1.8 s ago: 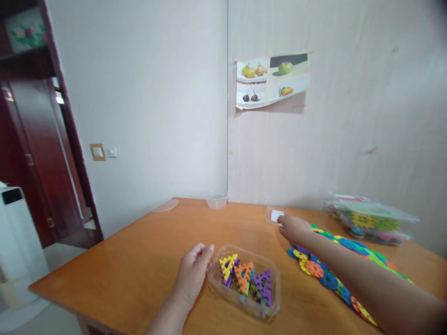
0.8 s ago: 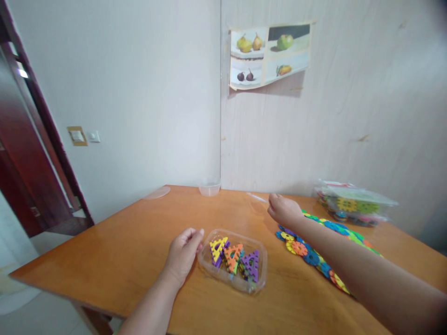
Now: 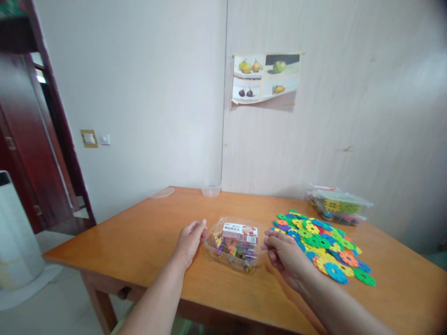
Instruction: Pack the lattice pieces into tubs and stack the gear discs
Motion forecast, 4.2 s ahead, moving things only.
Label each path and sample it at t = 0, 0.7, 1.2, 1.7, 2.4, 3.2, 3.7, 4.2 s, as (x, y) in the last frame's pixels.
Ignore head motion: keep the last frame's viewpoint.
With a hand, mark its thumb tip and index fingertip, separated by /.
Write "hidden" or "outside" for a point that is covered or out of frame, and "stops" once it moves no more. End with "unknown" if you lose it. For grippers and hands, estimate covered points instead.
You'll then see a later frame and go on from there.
clear tub of triangular lattice pieces: (235, 251) (235, 251) (235, 251) (235, 251) (235, 251) (231, 249) (229, 247) (249, 238)
clear tub lid with printed label: (237, 234) (233, 238) (232, 239) (233, 239) (229, 237) (232, 238) (231, 236) (252, 228)
left hand: (206, 221)/(206, 231) (213, 229)/(212, 233) (213, 232)/(214, 230) (212, 230)/(212, 231) (220, 227)/(223, 224) (218, 220)/(215, 226) (214, 229)/(208, 237) unknown
right hand: (266, 241)/(267, 234) (258, 247)/(259, 236) (259, 253)/(257, 238) (263, 233)/(263, 228) (238, 258)/(241, 236) (265, 239)/(265, 249) (256, 251)/(255, 260) (278, 239)/(279, 250)

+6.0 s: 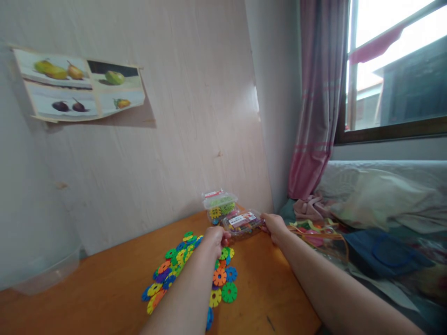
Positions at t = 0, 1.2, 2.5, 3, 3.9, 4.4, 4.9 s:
clear tub of triangular lattice pieces: (242, 225) (237, 230) (232, 234) stops
clear tub lid with printed label: (241, 219) (236, 223) (231, 228) stops
orange gear disc: hidden hidden hidden (139, 329) (139, 329) (137, 332) outside
right hand: (260, 218)/(262, 218) (253, 220)/(253, 224) (260, 214)/(261, 223) (224, 249)/(226, 256) (135, 321)/(129, 305) outside/(133, 327) outside

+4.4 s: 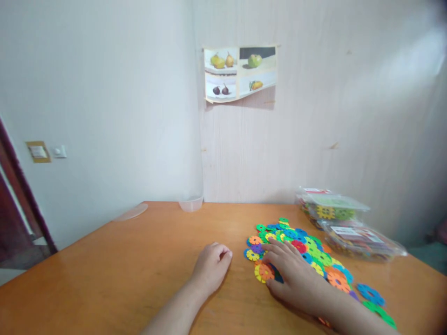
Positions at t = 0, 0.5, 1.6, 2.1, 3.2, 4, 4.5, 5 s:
orange gear disc: (265, 272) (238, 301) (238, 301) (238, 301) hidden hidden hidden hidden
lime green gear disc: hidden hidden (273, 260) (246, 283) (238, 297) stops
yellow gear disc: hidden (260, 277) (260, 277) (260, 277) (260, 277) (263, 285) (263, 283) (260, 284)
right hand: (273, 281)/(261, 266) (254, 291)/(247, 276) (274, 269)/(272, 256) (250, 293)/(244, 274) (264, 282)/(256, 271) (266, 294)/(269, 285) (263, 294)/(270, 284) (263, 286)/(264, 280)

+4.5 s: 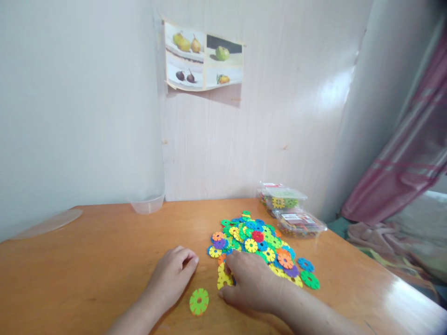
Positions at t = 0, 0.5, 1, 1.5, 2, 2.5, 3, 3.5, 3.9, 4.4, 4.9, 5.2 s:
yellow gear disc: (225, 280) (222, 282) (200, 300) (201, 301) (201, 301) (201, 301) (201, 301) (201, 301) (201, 301) hidden hidden hidden
yellow gear disc: (223, 270) (223, 270) (224, 270) (224, 270) (226, 274) (226, 277) (225, 279) (225, 282) (214, 284) (198, 301) stops
left hand: (197, 258)/(195, 267) (198, 259)/(197, 267) (197, 261)/(197, 268) (198, 262)/(197, 268) (198, 262)/(198, 269) (198, 262)/(197, 269) (198, 262)/(197, 269) (198, 261)/(197, 268) (198, 262)/(198, 268) (187, 283)/(195, 278) (186, 282)/(192, 277) (190, 274)/(191, 275)
right hand: (225, 290)/(233, 279) (226, 282)/(227, 276) (207, 291)/(208, 291) (227, 268)/(230, 267) (225, 274)/(233, 271) (228, 279)/(234, 273) (229, 280)/(235, 276) (228, 288)/(233, 277) (219, 277)/(221, 276) (213, 288)/(212, 285) (241, 255)/(240, 256) (254, 250)/(256, 242)

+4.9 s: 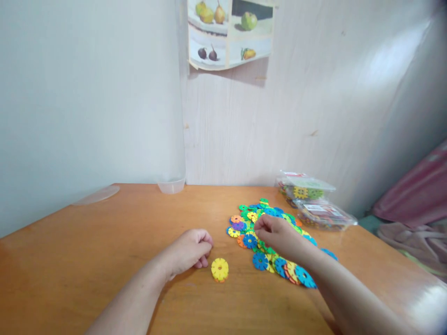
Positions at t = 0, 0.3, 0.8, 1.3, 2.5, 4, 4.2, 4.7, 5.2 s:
yellow gear disc: (270, 230) (270, 230) (267, 232) (231, 254) (219, 269) hidden hidden hidden hidden
green gear disc: hidden (268, 245) (268, 245) hidden (266, 245) (220, 269) stops
left hand: (208, 253)/(213, 250) (211, 247)/(212, 248) (215, 244)/(212, 248) (218, 243)/(215, 248) (214, 254)/(217, 251) (210, 267)/(219, 258) (210, 267)/(219, 259) (212, 260)/(216, 256) (214, 258)/(216, 256)
right hand: (259, 236)/(258, 237) (273, 234)/(274, 227) (268, 233)/(271, 230) (235, 246)/(238, 247) (272, 254)/(267, 244) (224, 285)/(227, 269) (223, 281)/(229, 273) (267, 258)/(267, 250) (268, 267)/(266, 258)

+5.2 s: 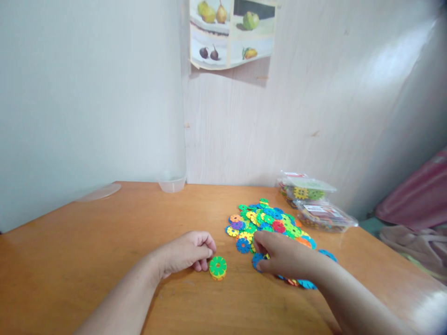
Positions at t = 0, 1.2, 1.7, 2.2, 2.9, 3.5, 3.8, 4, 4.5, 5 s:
blue gear disc: (259, 262) (217, 267) (217, 267) (217, 267) hidden hidden hidden hidden hidden hidden
blue gear disc: (243, 246) (242, 245) (243, 246) (220, 260) (216, 268) (216, 268) (216, 268) (216, 268) hidden hidden
yellow gear disc: hidden hidden hidden hidden (244, 238) (245, 238) (230, 252) (219, 262) stops
right hand: (265, 267)/(264, 258) (246, 245)/(247, 241) (247, 246)/(249, 242) (223, 253)/(229, 254) (248, 232)/(248, 234) (248, 237)/(250, 235) (230, 243)/(234, 246) (221, 253)/(225, 255) (220, 282)/(224, 269) (220, 279)/(222, 268)

